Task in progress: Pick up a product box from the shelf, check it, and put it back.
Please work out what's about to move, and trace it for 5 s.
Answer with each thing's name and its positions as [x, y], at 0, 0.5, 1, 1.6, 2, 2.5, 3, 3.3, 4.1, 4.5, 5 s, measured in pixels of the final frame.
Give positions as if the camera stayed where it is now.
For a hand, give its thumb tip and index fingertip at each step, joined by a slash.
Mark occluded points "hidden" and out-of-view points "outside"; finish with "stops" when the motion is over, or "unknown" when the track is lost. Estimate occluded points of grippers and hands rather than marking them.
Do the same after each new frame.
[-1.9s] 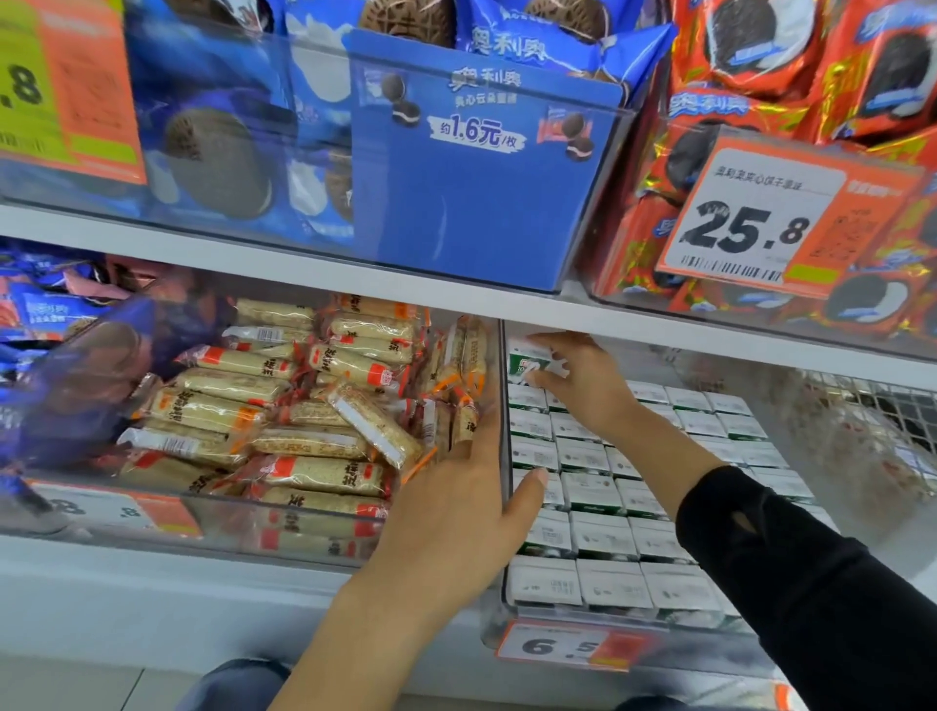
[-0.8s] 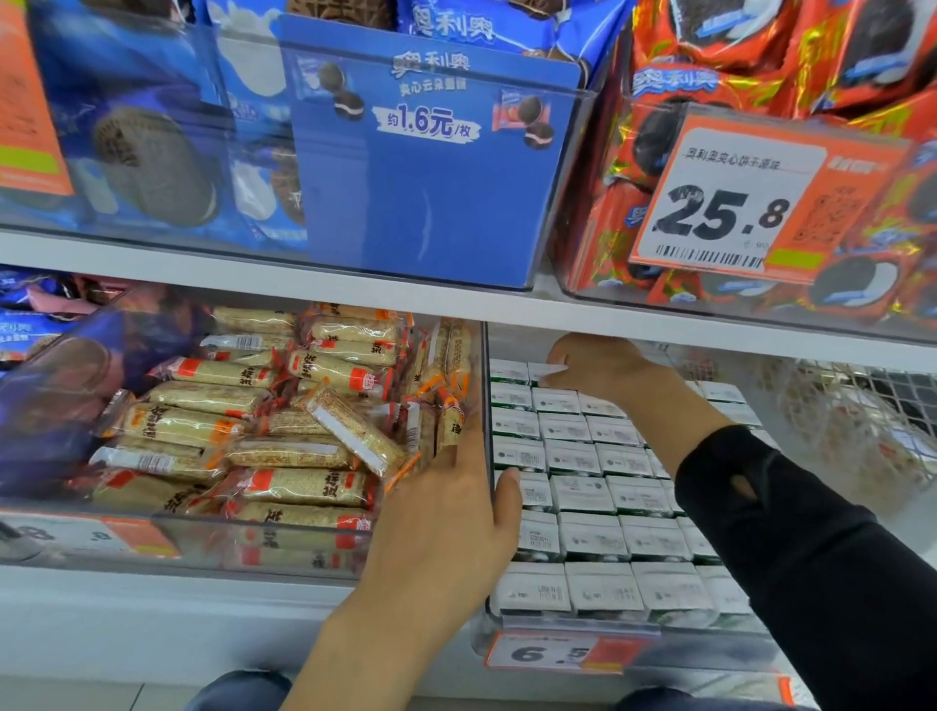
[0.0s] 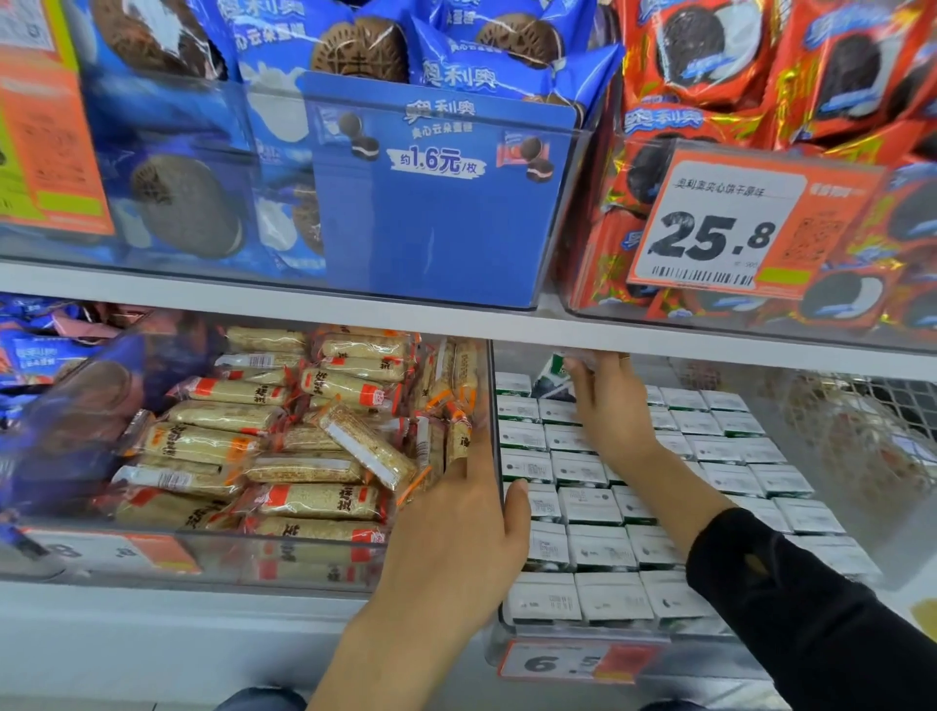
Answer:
small grape juice carton: [555, 378] [651, 432] [702, 525] [680, 517] [692, 526] [710, 525] [645, 474] [648, 471] [670, 485] [694, 503] [703, 515]
left hand: [522, 468]/[487, 390] [554, 464]/[485, 384] [749, 571]/[718, 524] [686, 555]/[688, 479] [699, 565]/[702, 485] [670, 562]/[687, 489] [693, 536]/[656, 457] [661, 496]/[605, 413] [653, 514]/[628, 439] [684, 551]/[649, 447] [717, 563]/[665, 453]
right hand: [572, 359]/[583, 356] [702, 387]/[691, 376] [761, 475]/[715, 447] [697, 510]/[688, 446] [707, 519]/[698, 456] [676, 550]/[752, 432] [676, 516]/[645, 487] [675, 530]/[645, 499] [687, 530]/[711, 437] [718, 531]/[702, 435] [725, 544]/[723, 443]

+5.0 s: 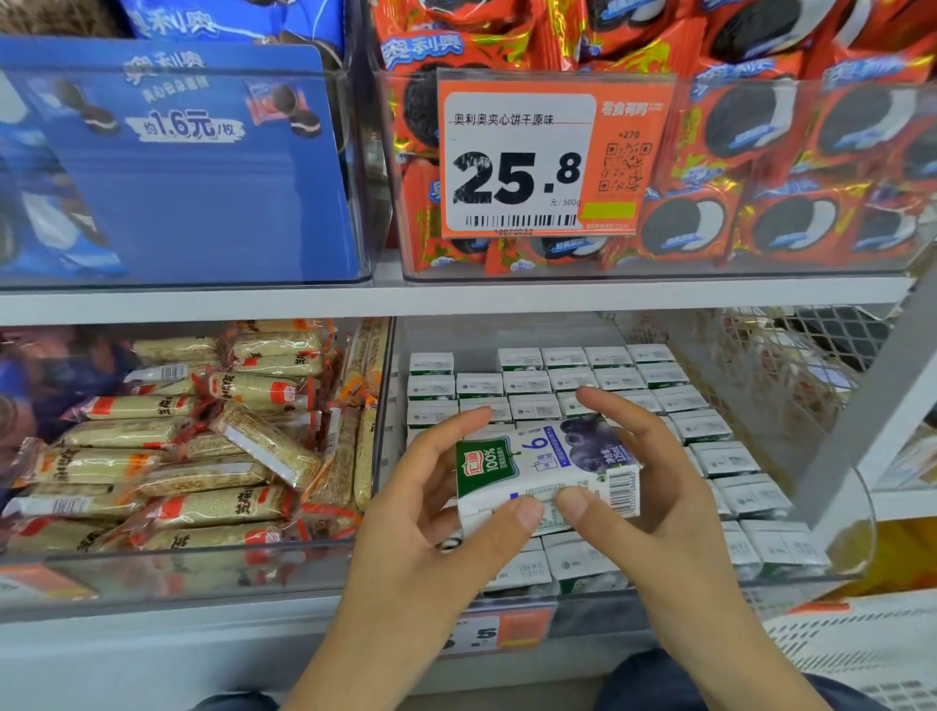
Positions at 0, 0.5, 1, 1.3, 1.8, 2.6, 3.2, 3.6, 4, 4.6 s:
small grape juice carton: [546, 472] [539, 469] [582, 465] [554, 488] [556, 485] [517, 459] [537, 428] [495, 340] [482, 352] [476, 360]
left hand: [547, 520]/[509, 412] [535, 520]/[502, 416] [574, 539]/[568, 455] [584, 569]/[573, 464] [586, 564]/[569, 468] [535, 496]/[497, 425] [415, 466]/[372, 385] [422, 462]/[369, 377] [418, 454]/[367, 372] [420, 454]/[368, 373]
right hand: [566, 499]/[579, 395] [563, 503]/[574, 384] [544, 504]/[587, 407] [513, 515]/[560, 423] [516, 515]/[561, 427] [550, 480]/[544, 390] [535, 441]/[537, 390] [484, 353]/[498, 315] [469, 360]/[470, 327] [468, 388]/[472, 370]

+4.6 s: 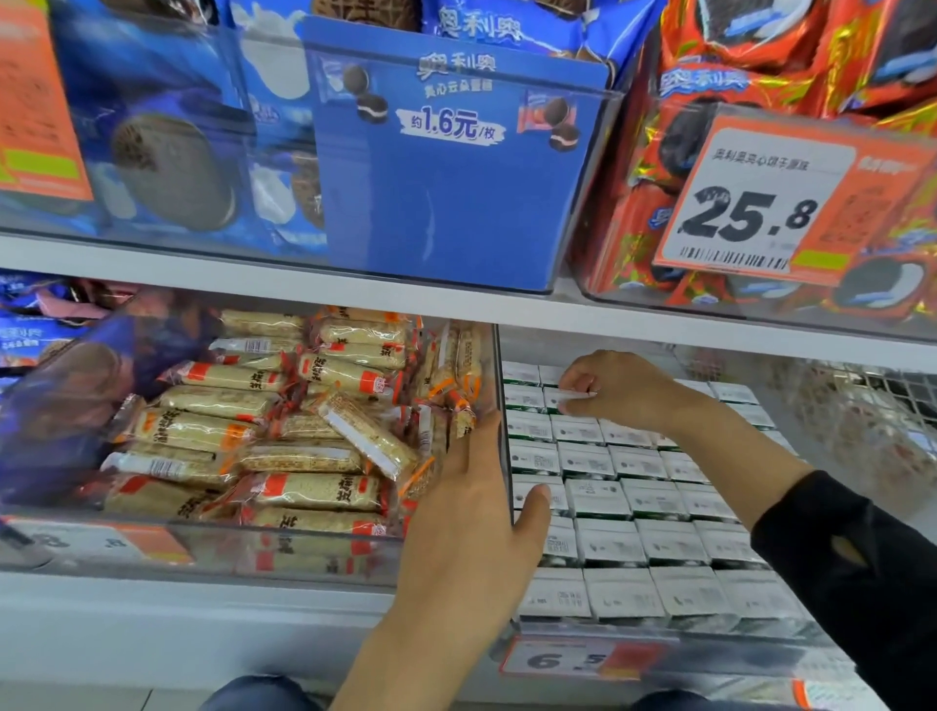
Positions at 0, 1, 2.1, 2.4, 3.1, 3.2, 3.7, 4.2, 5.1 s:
small grape juice carton: [568, 399] [634, 434] [675, 512] [679, 515] [667, 509] [667, 509] [677, 506] [675, 505] [703, 495]
left hand: [550, 470]/[500, 380] [579, 458]/[537, 364] [675, 546]/[667, 482] [685, 545]/[688, 482] [705, 555]/[653, 474] [702, 553]/[654, 473] [704, 546]/[634, 446] [707, 542]/[651, 454] [653, 539]/[616, 430]
right hand: [556, 403]/[558, 386] [678, 388]/[651, 391] [673, 481]/[668, 443] [670, 482]/[680, 430] [716, 506]/[679, 443] [709, 510]/[678, 446] [712, 514]/[706, 441] [688, 538]/[714, 449] [707, 559]/[744, 457]

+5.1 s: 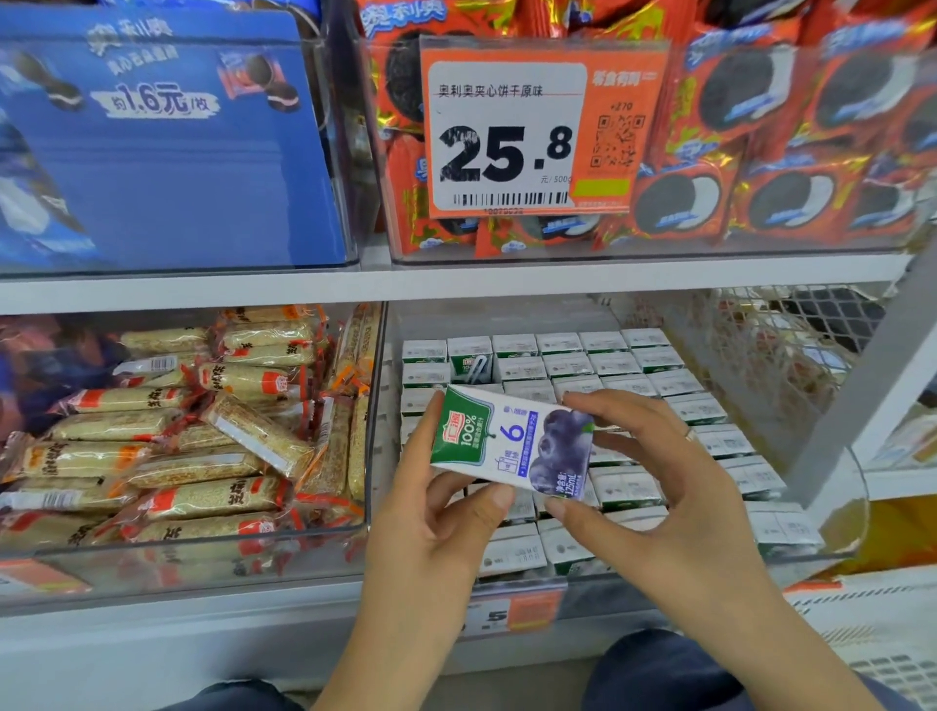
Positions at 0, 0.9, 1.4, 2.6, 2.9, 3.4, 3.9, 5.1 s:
small grape juice carton: [512, 443] [568, 444] [509, 452] [481, 351] [479, 370] stops
small grape juice carton: [473, 397] [473, 397] [473, 397] [473, 397] [473, 397] [469, 396] [468, 371] [537, 463]
left hand: [511, 493]/[465, 391] [564, 506]/[535, 427] [506, 477]/[506, 405] [426, 432]/[375, 354] [422, 432]/[373, 353] [417, 433]/[375, 354] [418, 430]/[372, 354] [554, 498]/[525, 440]
right hand: [545, 504]/[562, 398] [597, 416]/[616, 366] [532, 495]/[514, 401] [471, 362]/[474, 322] [484, 368]/[477, 352] [449, 405]/[465, 386] [478, 339]/[493, 314] [537, 443]/[538, 403]

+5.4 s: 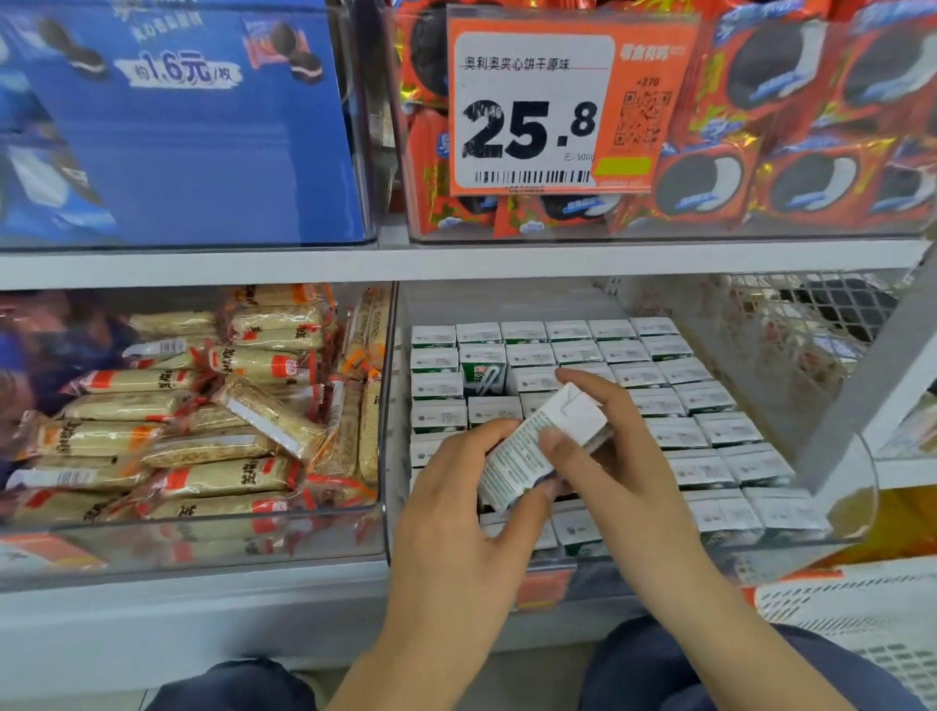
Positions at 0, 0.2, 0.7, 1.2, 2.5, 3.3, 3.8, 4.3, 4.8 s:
small grape juice carton: [540, 446] [543, 435] [517, 450] [541, 446] [549, 443] [523, 420] [558, 413] [498, 353] [491, 375]
left hand: [560, 475]/[538, 421] [524, 450]/[526, 411] [581, 485]/[511, 391] [577, 509]/[560, 415] [561, 489]/[551, 419] [517, 460]/[494, 371] [460, 435]/[397, 343] [446, 427]/[395, 353] [442, 433]/[397, 356]
right hand: [544, 438]/[551, 376] [574, 427]/[575, 357] [535, 451]/[544, 395] [552, 476]/[540, 408] [552, 436]/[585, 360] [590, 406]/[526, 436] [584, 399]/[568, 394] [506, 363]/[491, 322] [503, 381]/[479, 351]

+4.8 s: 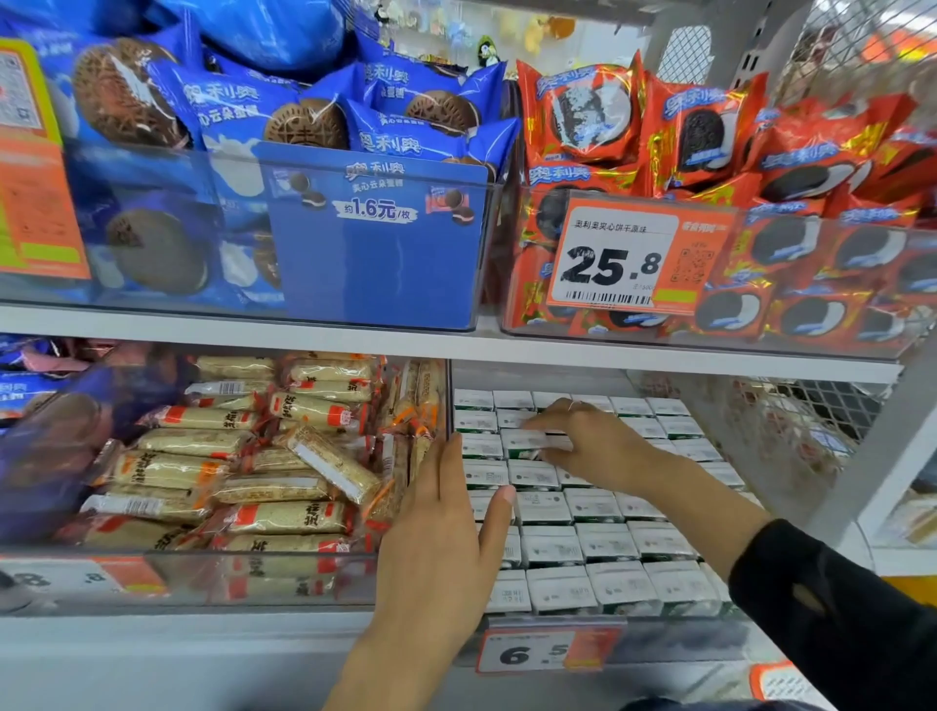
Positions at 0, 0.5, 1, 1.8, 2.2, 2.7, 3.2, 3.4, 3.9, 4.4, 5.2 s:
small grape juice carton: [533, 472] [533, 472] [550, 421] [633, 532] [613, 510] [620, 494] [605, 485] [615, 492] [633, 511] [619, 497] [632, 509]
left hand: [509, 492]/[463, 419] [507, 488]/[462, 418] [507, 485]/[458, 415] [631, 513]/[622, 518] [586, 498]/[598, 498] [609, 517]/[600, 466] [591, 518]/[577, 465] [601, 536]/[589, 481] [613, 543]/[598, 486] [582, 524]/[594, 468] [631, 557]/[598, 473]
right hand: [539, 447]/[517, 417] [516, 480]/[518, 449] [564, 403]/[567, 395] [647, 480]/[607, 491] [647, 475]/[599, 477] [616, 507]/[610, 453] [615, 498]/[606, 454] [627, 518]/[633, 454] [630, 531]/[641, 458] [616, 533]/[628, 462] [681, 544]/[643, 437]

